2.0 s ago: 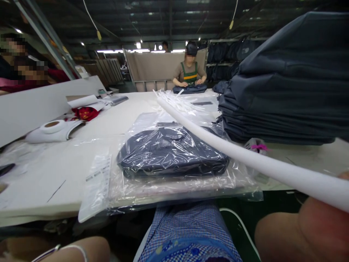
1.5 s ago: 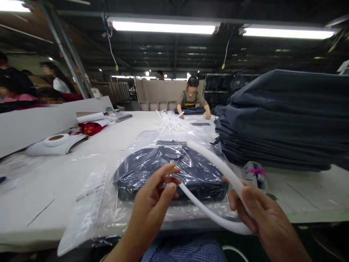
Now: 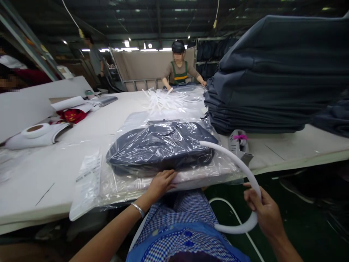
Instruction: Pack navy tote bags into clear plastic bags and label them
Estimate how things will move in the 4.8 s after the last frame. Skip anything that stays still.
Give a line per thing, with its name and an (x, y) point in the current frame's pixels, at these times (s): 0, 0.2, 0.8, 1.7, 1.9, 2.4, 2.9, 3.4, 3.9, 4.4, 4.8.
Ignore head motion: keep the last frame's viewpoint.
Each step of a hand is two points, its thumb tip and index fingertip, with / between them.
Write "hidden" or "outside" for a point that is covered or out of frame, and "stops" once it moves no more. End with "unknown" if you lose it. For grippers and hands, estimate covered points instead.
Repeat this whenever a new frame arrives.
white foam strip: (256, 189) (261, 184) (190, 200) (160, 177) (161, 173) (159, 159) hidden hidden hidden hidden hidden
navy tote bag in clear plastic bag: (162, 148) (162, 148) (162, 148) (171, 146) (171, 145) (167, 145) (164, 146) (166, 148) (167, 147) (164, 142) (164, 142)
left hand: (176, 188)/(178, 174) (174, 179)/(176, 177) (168, 162)/(177, 146) (163, 150)/(166, 145) (163, 150)/(166, 145) (163, 152)/(164, 150) (163, 168)/(170, 159) (169, 181)/(172, 164) (136, 157)/(136, 148) (139, 155)/(139, 147) (142, 161)/(147, 157)
right hand: (250, 189)/(245, 187) (263, 185)/(250, 185) (196, 203)/(188, 197) (140, 186)/(133, 179) (140, 180)/(136, 173) (163, 161)/(160, 158) (168, 176)/(163, 172) (179, 152)/(180, 143) (182, 157)/(182, 148) (182, 151)/(181, 143) (187, 187)/(183, 178)

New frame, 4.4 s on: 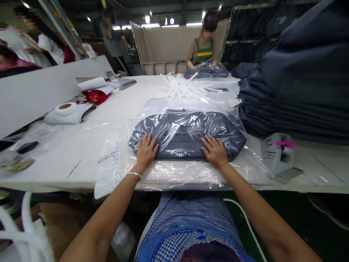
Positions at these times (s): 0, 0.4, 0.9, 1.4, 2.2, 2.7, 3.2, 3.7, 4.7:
left hand: (157, 146)/(157, 137) (160, 153)/(165, 149) (169, 158)/(167, 153) (169, 158)/(166, 154) (168, 160)/(168, 153) (168, 159)/(168, 153) (168, 157)/(168, 154) (145, 154)/(148, 148) (125, 141)/(126, 147)
right hand: (203, 148)/(203, 139) (207, 190)/(203, 179) (214, 192)/(210, 184) (213, 185)/(206, 182) (216, 189)/(210, 185) (213, 184)/(204, 178) (207, 146)/(204, 147) (200, 144)/(202, 147) (199, 143)/(202, 147)

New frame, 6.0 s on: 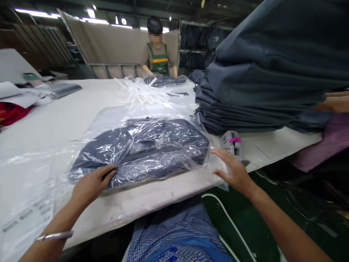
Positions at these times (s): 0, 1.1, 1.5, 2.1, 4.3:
left hand: (114, 171)/(116, 167) (113, 172)/(115, 167) (117, 174)/(119, 167) (118, 173)/(119, 166) (163, 165)/(161, 157)
right hand: (208, 171)/(207, 154) (217, 135)/(215, 139) (208, 143)/(209, 147) (188, 159)/(183, 149) (251, 180)/(213, 197)

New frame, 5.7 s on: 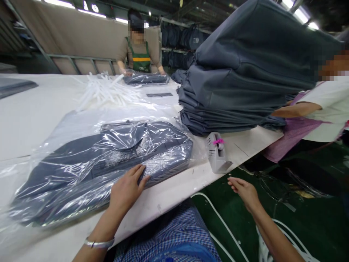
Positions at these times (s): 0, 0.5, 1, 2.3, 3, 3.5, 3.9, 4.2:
right hand: (230, 180)/(229, 181) (201, 164)/(204, 165) (180, 149)/(184, 148) (181, 146)/(185, 144) (192, 125)/(195, 129) (227, 156)/(225, 157) (234, 171)/(232, 170) (226, 175)/(224, 175)

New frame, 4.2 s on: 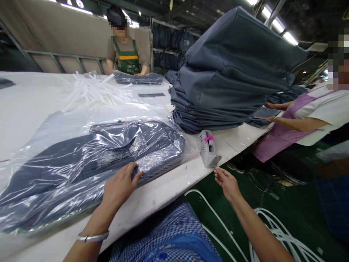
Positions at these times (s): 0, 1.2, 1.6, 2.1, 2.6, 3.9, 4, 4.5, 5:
navy tote bag in clear plastic bag: (104, 164) (144, 151) (143, 152) (139, 152) hidden (124, 132) (107, 103) (115, 155) (147, 152)
left hand: (140, 171)/(137, 166) (150, 174)/(143, 167) (150, 175)/(142, 167) (147, 174)/(142, 169) unknown
right hand: (217, 169)/(216, 170) (78, 196)/(85, 193) (71, 190)/(78, 182) (72, 175)/(80, 167) (96, 174)/(90, 174) unknown

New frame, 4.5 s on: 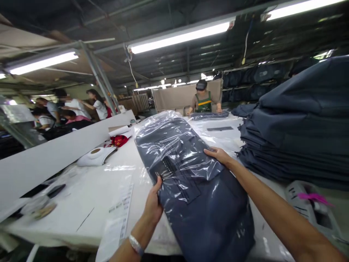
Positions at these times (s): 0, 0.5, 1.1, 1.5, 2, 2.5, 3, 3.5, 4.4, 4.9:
navy tote bag in clear plastic bag: (188, 175) (210, 182) (205, 181) stops
white barcode label sheet: (117, 218) (117, 218) (120, 223) (123, 227) (121, 228) (119, 227) (119, 214) stops
small barcode label: hidden hidden hidden hidden (122, 209) (115, 210) (113, 198) (176, 193) (197, 167) (197, 169)
left hand: (163, 178)/(169, 179) (201, 226)/(207, 239) (114, 215)/(117, 208) (120, 211)/(123, 207) (120, 210)/(123, 207) (112, 209)/(114, 211) (111, 201)/(112, 202) (172, 198)/(176, 192) (196, 166)/(196, 163) (195, 169)/(196, 165)
right hand: (204, 151)/(203, 152) (196, 157)/(195, 154) (127, 210)/(125, 201) (125, 210)/(124, 210) (125, 210)/(124, 211) (125, 207)/(127, 209) (131, 200)/(132, 195) (175, 188)/(175, 188) (199, 167)/(200, 166) (200, 170)/(200, 168)

